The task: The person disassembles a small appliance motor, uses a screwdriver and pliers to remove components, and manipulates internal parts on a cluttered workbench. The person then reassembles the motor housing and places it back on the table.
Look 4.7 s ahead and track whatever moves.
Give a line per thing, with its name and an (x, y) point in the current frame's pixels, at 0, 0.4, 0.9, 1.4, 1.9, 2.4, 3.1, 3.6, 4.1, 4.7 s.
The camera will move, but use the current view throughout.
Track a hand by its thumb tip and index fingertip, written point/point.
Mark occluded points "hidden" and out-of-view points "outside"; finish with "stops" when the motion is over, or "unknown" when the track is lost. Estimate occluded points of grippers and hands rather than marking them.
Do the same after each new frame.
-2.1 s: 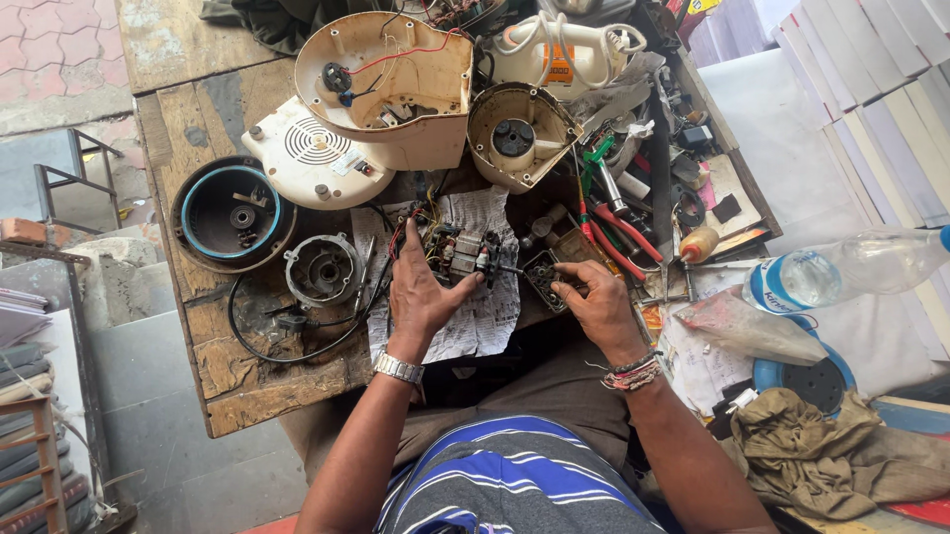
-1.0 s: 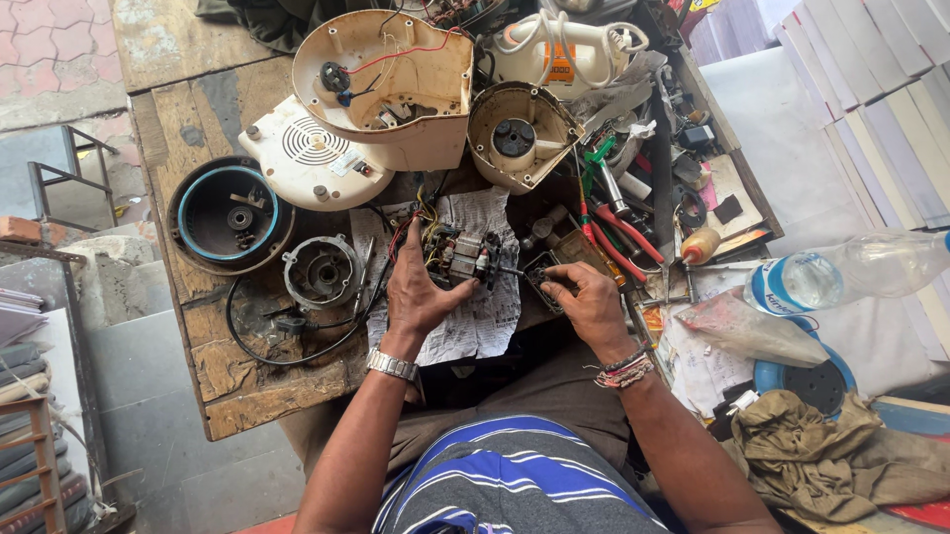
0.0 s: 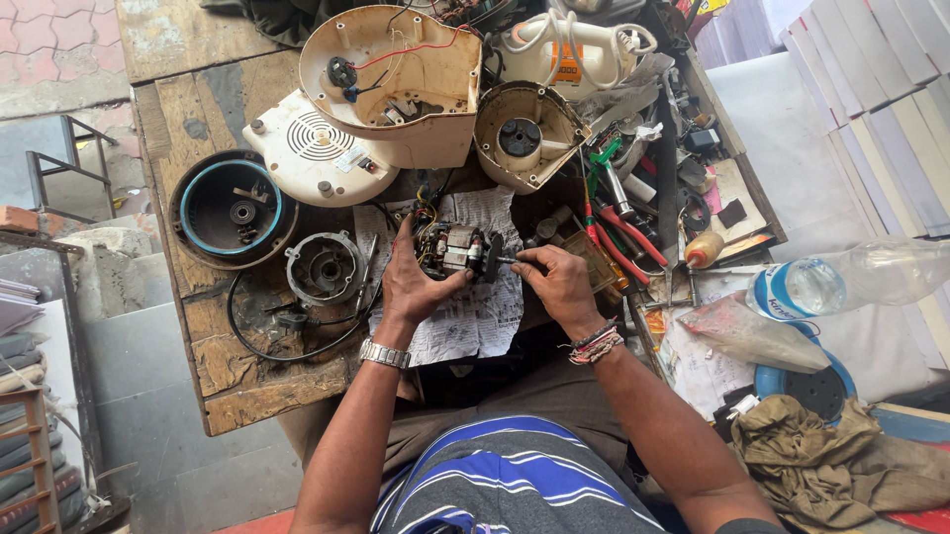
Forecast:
left hand: (469, 275)/(405, 211) (469, 276)/(407, 214) (468, 277)/(406, 214) (468, 277)/(409, 215) (469, 277)/(409, 216) (475, 280)/(413, 222) (481, 309)/(439, 272) (469, 319)/(460, 303) (469, 319)/(459, 307) (466, 321)/(456, 310)
right hand: (514, 266)/(519, 255) (505, 264)/(511, 253) (502, 268)/(505, 253) (504, 266)/(506, 255) (505, 266)/(505, 256) (575, 308)/(577, 296) (601, 302)/(605, 283) (564, 297)/(568, 293) (558, 292)/(564, 288) (573, 282)/(576, 268)

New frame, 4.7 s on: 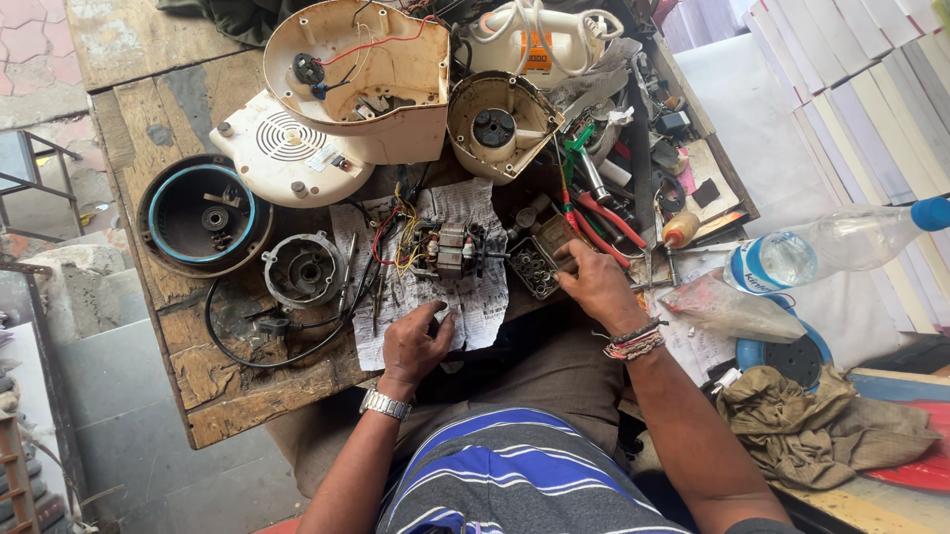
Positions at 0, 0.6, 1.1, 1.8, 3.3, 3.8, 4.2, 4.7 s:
left hand: (453, 316)/(442, 306) (468, 272)/(387, 228) (464, 271)/(384, 220) (453, 271)/(381, 225) (447, 363)/(439, 342) (446, 320)/(437, 315) (443, 323)/(432, 316) (451, 325)/(439, 318)
right hand: (557, 271)/(559, 258) (507, 258)/(509, 245) (505, 260)/(508, 250) (495, 257)/(497, 245) (478, 380)/(470, 355) (459, 333)/(458, 316) (568, 249)/(598, 212) (529, 290)/(541, 259)

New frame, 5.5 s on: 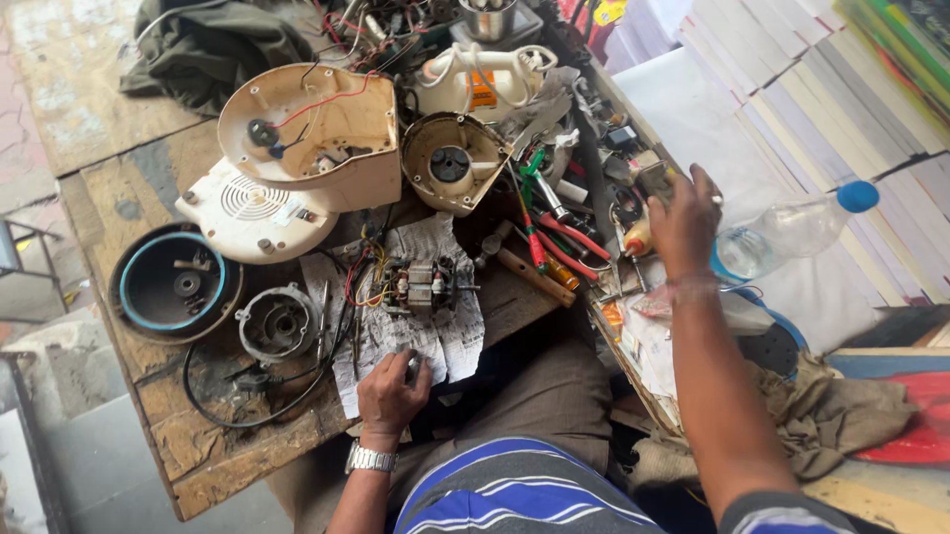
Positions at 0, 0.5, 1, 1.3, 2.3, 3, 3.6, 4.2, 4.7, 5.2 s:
left hand: (425, 362)/(412, 353) (217, 413)/(169, 427) (210, 433)/(132, 462) (215, 437)/(145, 464) (220, 432)/(159, 453) (193, 411)/(140, 429) (243, 418)/(197, 441) (343, 425)/(316, 399) (442, 382)/(427, 350) (439, 371)/(426, 346)
right hand: (653, 204)/(670, 180) (615, 392)/(619, 363) (615, 388)/(618, 365) (615, 374)/(615, 354) (610, 369)/(612, 350) unknown

